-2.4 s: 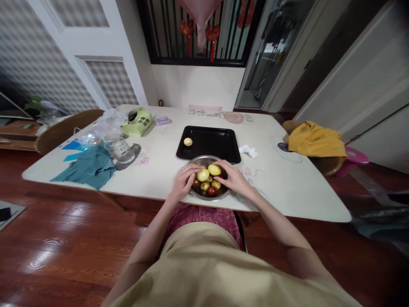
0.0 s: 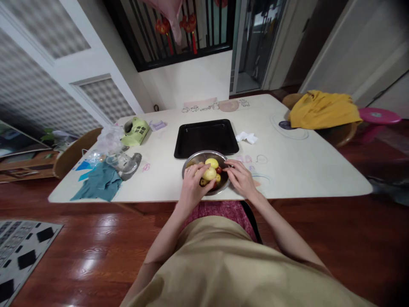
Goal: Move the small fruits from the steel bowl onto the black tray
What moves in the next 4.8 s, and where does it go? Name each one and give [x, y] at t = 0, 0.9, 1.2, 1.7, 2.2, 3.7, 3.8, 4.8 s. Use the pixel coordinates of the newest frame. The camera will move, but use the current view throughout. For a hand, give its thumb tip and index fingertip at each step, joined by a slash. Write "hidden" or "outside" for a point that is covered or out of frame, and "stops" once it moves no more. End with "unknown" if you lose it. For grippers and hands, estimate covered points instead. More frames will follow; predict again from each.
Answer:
steel bowl: [206, 172] [206, 172] [206, 172] [206, 172] [206, 172] [207, 168] [208, 159] [207, 136]
large yellow oval fruit: [212, 163] [212, 163] [212, 163] [212, 163] [212, 163] [212, 158] [211, 150] [201, 138]
large yellow round fruit: [200, 171] [200, 171] [200, 171] [200, 171] [200, 171] [200, 166] [199, 158] [196, 147]
large yellow round fruit: [210, 174] [212, 175] [212, 175] [212, 175] [212, 175] [213, 169] [212, 160] hidden
left hand: [214, 178]/[213, 166] [215, 177]/[211, 168] [181, 165]/[187, 162] [180, 167]/[190, 165] [180, 168]/[191, 165] [187, 169]/[193, 161] [195, 166]/[195, 152] [202, 147]/[200, 139]
right hand: [228, 172]/[221, 172] [228, 172]/[222, 172] [228, 172]/[222, 172] [228, 172]/[222, 172] [231, 170]/[224, 166] [229, 174]/[223, 181] [228, 163]/[223, 171] [212, 134]/[214, 138]

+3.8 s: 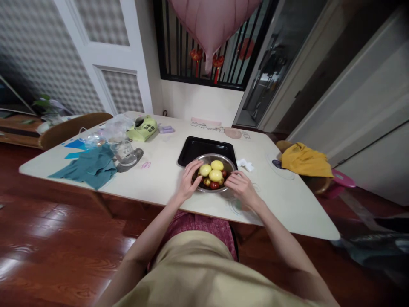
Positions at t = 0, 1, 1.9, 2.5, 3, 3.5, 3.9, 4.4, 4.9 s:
steel bowl: [212, 172] [213, 152] [220, 154] [225, 158] [229, 157] [225, 164] [212, 187] [208, 191] [208, 191]
large yellow oval fruit: [217, 165] [208, 152] [207, 153] [196, 149] stops
large yellow round fruit: [205, 170] [201, 159] hidden hidden hidden hidden [191, 160] stops
large yellow round fruit: [215, 175] hidden hidden hidden hidden hidden [199, 156] stops
left hand: [201, 176]/[204, 163] [207, 161]/[205, 152] [206, 163]/[205, 153] [207, 164]/[205, 154] [207, 164]/[206, 154] [202, 159]/[203, 152] [188, 161]/[192, 158] [183, 163]/[188, 162] [192, 177]/[198, 179]
right hand: [229, 182]/[223, 188] [219, 152]/[219, 155] [227, 146]/[228, 152] [233, 149]/[232, 152] [234, 154]/[235, 155] [230, 154]/[238, 161] [218, 201]/[212, 206] [217, 190]/[210, 187] [217, 162]/[217, 163]

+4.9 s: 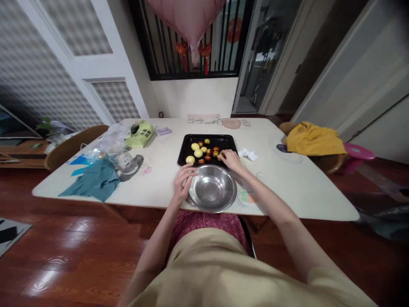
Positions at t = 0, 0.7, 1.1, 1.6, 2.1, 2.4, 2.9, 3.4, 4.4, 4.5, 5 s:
small yellow-green jujube: [220, 157] [212, 185] [212, 185] [204, 192] [211, 189] [206, 191] stops
small red-brown mottled jujube: [201, 161] [201, 161] [201, 161] [201, 161] [201, 161] [201, 161] [201, 161] [201, 161] [203, 162] [203, 162] [210, 157]
left hand: [191, 176]/[198, 177] [190, 177]/[199, 179] [192, 177]/[200, 180] [191, 175]/[199, 179] [190, 175]/[198, 178] [190, 175]/[199, 178] [190, 174]/[199, 178] [190, 173]/[198, 176] [201, 162]/[206, 162] [200, 163]/[206, 163] [213, 164]/[213, 156]
right hand: [217, 156]/[218, 157] [211, 188]/[207, 184] [212, 186]/[209, 184] [231, 185]/[225, 186] [232, 186]/[223, 188] [232, 186]/[223, 189] [233, 186]/[223, 190] [232, 187]/[223, 189] stops

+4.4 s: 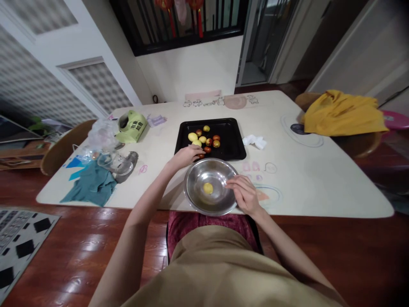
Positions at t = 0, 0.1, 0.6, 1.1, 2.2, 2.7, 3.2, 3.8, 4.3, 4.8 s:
small red-brown mottled jujube: [202, 155] [202, 154] [208, 152] [221, 178] [218, 190] stops
left hand: [199, 156]/[205, 154] [199, 156]/[206, 155] [211, 160]/[211, 151] [222, 183]/[222, 183] [207, 179]/[210, 173] [205, 177]/[207, 171] [203, 174]/[206, 168] [199, 172]/[203, 166] [202, 155]/[209, 157] [205, 152]/[209, 148]

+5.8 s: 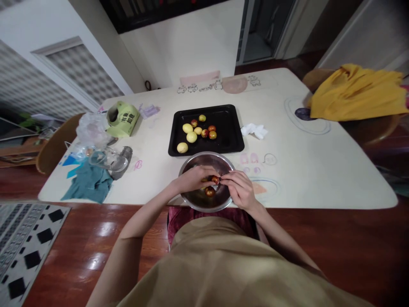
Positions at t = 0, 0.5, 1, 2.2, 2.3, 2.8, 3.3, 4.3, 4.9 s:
small green-brown mottled jujube: [213, 135] [213, 135] [213, 135] [201, 172] [198, 174] [197, 190] stops
left hand: [217, 184]/[221, 181] [213, 165]/[218, 162] [209, 137]/[218, 135] [199, 176]/[205, 170] [195, 179]/[201, 173] [195, 193]/[198, 185] [199, 194]/[201, 185] [193, 172]/[195, 167] [178, 166]/[185, 166]
right hand: [229, 186]/[218, 184] [229, 186]/[218, 184] [229, 186]/[218, 185] [229, 186]/[218, 185] [229, 186]/[218, 185] [229, 186]/[218, 185] [230, 185]/[219, 186] [232, 168]/[223, 170] [212, 129]/[209, 128]

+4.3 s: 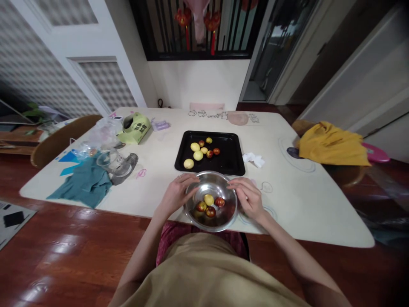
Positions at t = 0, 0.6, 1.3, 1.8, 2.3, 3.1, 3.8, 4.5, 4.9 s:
small red oblong jujube: [217, 152] [216, 150] [217, 152] [225, 161] [217, 178] [215, 186] [213, 190] stops
left hand: [199, 187]/[201, 183] [186, 179]/[192, 181] stops
right hand: [237, 189]/[227, 190] [217, 150]/[214, 149] [216, 154]/[215, 150] [222, 166]/[225, 159] [215, 184]/[210, 176] [215, 191]/[209, 187] [215, 195]/[208, 192] [218, 194]/[208, 191] [215, 180]/[208, 177]

